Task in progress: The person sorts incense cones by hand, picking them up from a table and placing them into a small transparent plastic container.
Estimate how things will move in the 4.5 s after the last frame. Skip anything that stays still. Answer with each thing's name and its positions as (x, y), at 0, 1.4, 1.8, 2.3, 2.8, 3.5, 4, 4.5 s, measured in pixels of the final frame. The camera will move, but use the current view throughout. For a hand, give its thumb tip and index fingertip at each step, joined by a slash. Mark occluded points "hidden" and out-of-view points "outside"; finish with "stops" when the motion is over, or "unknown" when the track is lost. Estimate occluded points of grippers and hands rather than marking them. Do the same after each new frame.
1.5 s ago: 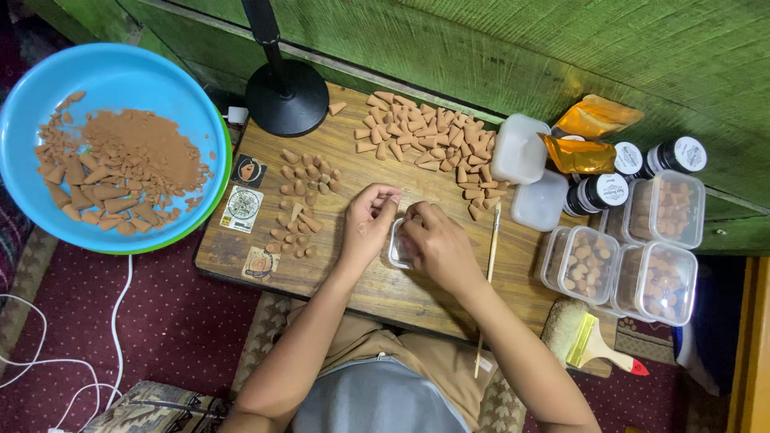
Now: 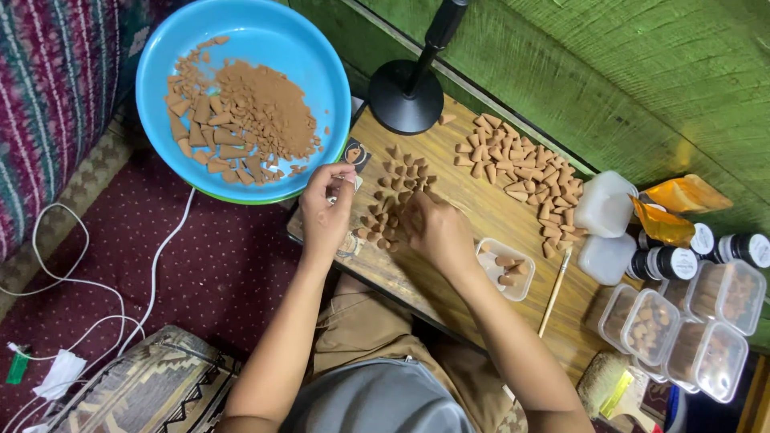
brown incense cone: hidden (542, 274) (546, 272) (524, 269) (517, 267) hidden hidden hidden
left hand: (350, 179)/(352, 171) (501, 233)/(509, 228) (508, 237)/(515, 232) (505, 233)/(513, 227) (504, 234)/(511, 229) (504, 236)/(511, 231) (503, 234)/(509, 229) (494, 232)/(502, 225)
right hand: (408, 230)/(413, 217) (554, 277)/(563, 263) (556, 282)/(557, 269) (531, 282)/(529, 275) (520, 280)/(519, 272) (513, 279)/(515, 273) (508, 280)/(509, 269) (506, 270)/(514, 257)

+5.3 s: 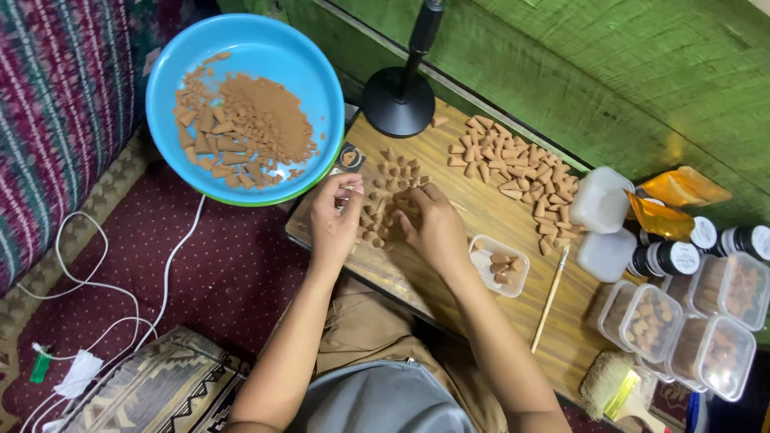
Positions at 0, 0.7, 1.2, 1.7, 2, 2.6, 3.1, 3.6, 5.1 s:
brown incense cone: hidden (428, 212) (532, 262) (523, 263) (525, 264) (521, 263) (508, 262) hidden hidden
left hand: (358, 190)/(359, 177) (377, 192)/(380, 181) (471, 212)/(478, 205) (470, 215)/(476, 209) (472, 217)/(478, 212) (470, 216)/(476, 211) (467, 217)/(474, 211) (467, 219)/(472, 210) (455, 214)/(459, 206)
right hand: (401, 219)/(403, 203) (428, 220)/(429, 210) (535, 267)/(534, 255) (525, 274)/(526, 266) (529, 270)/(530, 259) (525, 263)/(525, 251) (507, 269)/(511, 262) (495, 263)/(500, 257) (490, 252)/(494, 242)

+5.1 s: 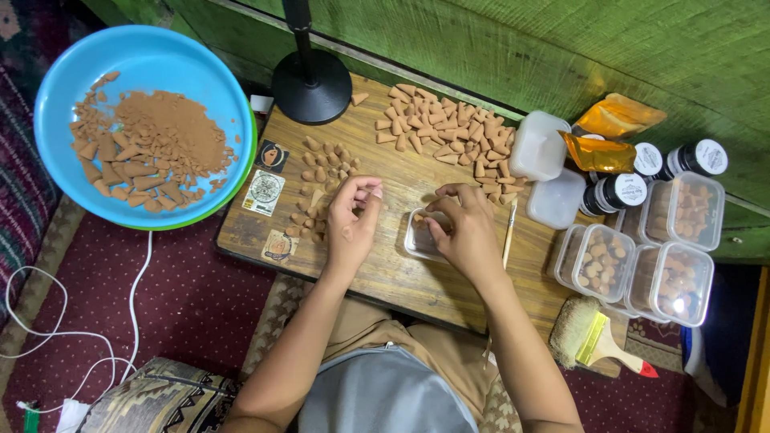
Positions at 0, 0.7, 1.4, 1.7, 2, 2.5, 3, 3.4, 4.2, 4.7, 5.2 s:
brown incense cone: hidden hidden hidden hidden (336, 186) (442, 201) (452, 220) hidden hidden hidden hidden
left hand: (377, 193)/(379, 183) (248, 186)/(245, 176) (244, 191)/(241, 179) (250, 192)/(247, 180) (261, 188)/(259, 177) (348, 189)/(353, 180) (383, 198)/(388, 190) (381, 195)/(386, 188) (409, 223)/(415, 209) (406, 219)/(410, 208) (397, 212)/(400, 200)
right hand: (428, 223)/(430, 213) (329, 203)/(328, 190) (353, 193)/(354, 200) (358, 193)/(358, 199) (344, 200)/(340, 187) (445, 211)/(450, 199) (458, 229)/(461, 216) (443, 236)/(444, 233) (442, 235)/(439, 232) (441, 235)/(440, 231) (433, 225)/(442, 223)

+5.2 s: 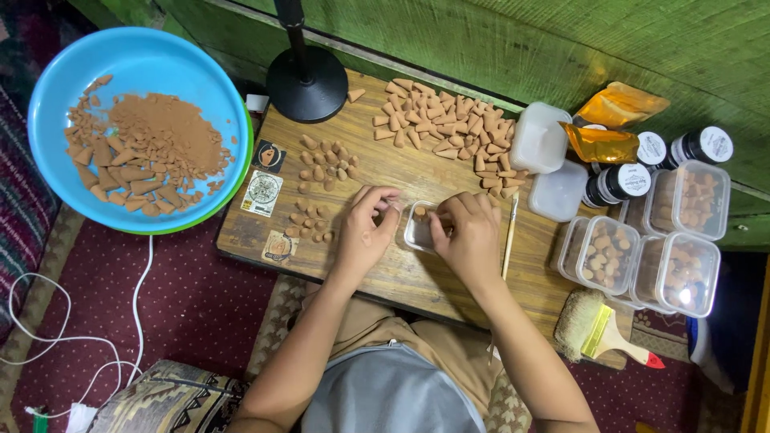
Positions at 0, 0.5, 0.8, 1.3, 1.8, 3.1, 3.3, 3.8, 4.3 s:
brown incense cone: hidden hidden hidden hidden (388, 199) (446, 226) hidden hidden hidden
left hand: (396, 209)/(398, 197) (304, 184)/(303, 171) (258, 193)/(255, 180) (243, 198)/(239, 183) (301, 191)/(303, 180) (432, 215)/(424, 188) (434, 217)/(427, 188) stops
right hand: (433, 221)/(442, 218) (374, 194)/(383, 192) (339, 213)/(339, 201) (338, 223)/(332, 208) (393, 203)/(389, 192) (453, 231)/(453, 224) (449, 229)/(451, 226) (444, 232)/(447, 228) (444, 236)/(445, 227)

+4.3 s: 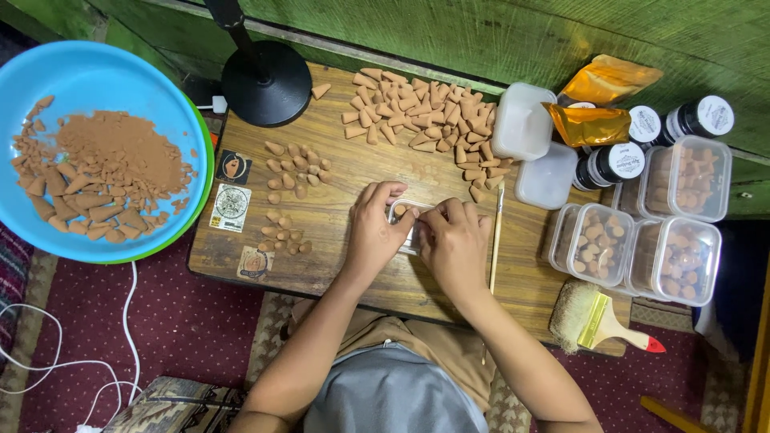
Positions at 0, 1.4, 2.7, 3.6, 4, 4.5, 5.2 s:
brown incense cone: hidden hidden hidden hidden (270, 219) (376, 199) (430, 215)
left hand: (415, 214)/(405, 191) (400, 208)/(404, 195) (399, 204)/(397, 189) (220, 215)/(206, 200) (210, 216)/(202, 202) (307, 210)/(303, 195) (379, 204)/(379, 191)
right hand: (426, 235)/(426, 226) (416, 229)/(422, 223) (417, 217)/(423, 209) (281, 214)/(294, 203) (269, 223)/(279, 212) (380, 201)/(381, 194) (437, 219)/(438, 212)

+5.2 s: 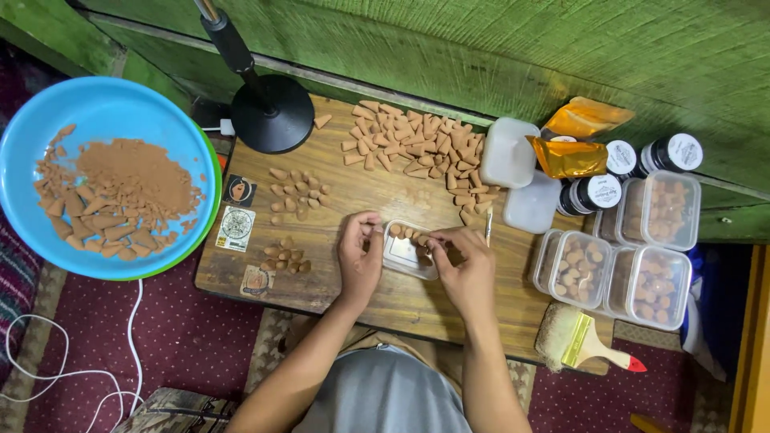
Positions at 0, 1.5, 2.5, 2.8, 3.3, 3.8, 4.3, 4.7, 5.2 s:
brown incense cone: hidden hidden hidden hidden hidden hidden (293, 231) (382, 228) (399, 255)
left hand: (376, 228)/(376, 216) (377, 232)/(379, 223) (372, 231)/(375, 223) (363, 232)/(365, 222) (287, 239)/(286, 228) (219, 251)/(212, 244) (219, 250)/(214, 243) (309, 244)/(310, 235) (376, 251)/(378, 244)
right hand: (430, 244)/(431, 237) (396, 257)/(395, 254) (396, 257)/(395, 245) (400, 246)/(399, 235) (342, 243)/(343, 232) (285, 251)/(286, 239) (298, 244)/(299, 234) (390, 233)/(389, 224) (402, 269)/(403, 262)

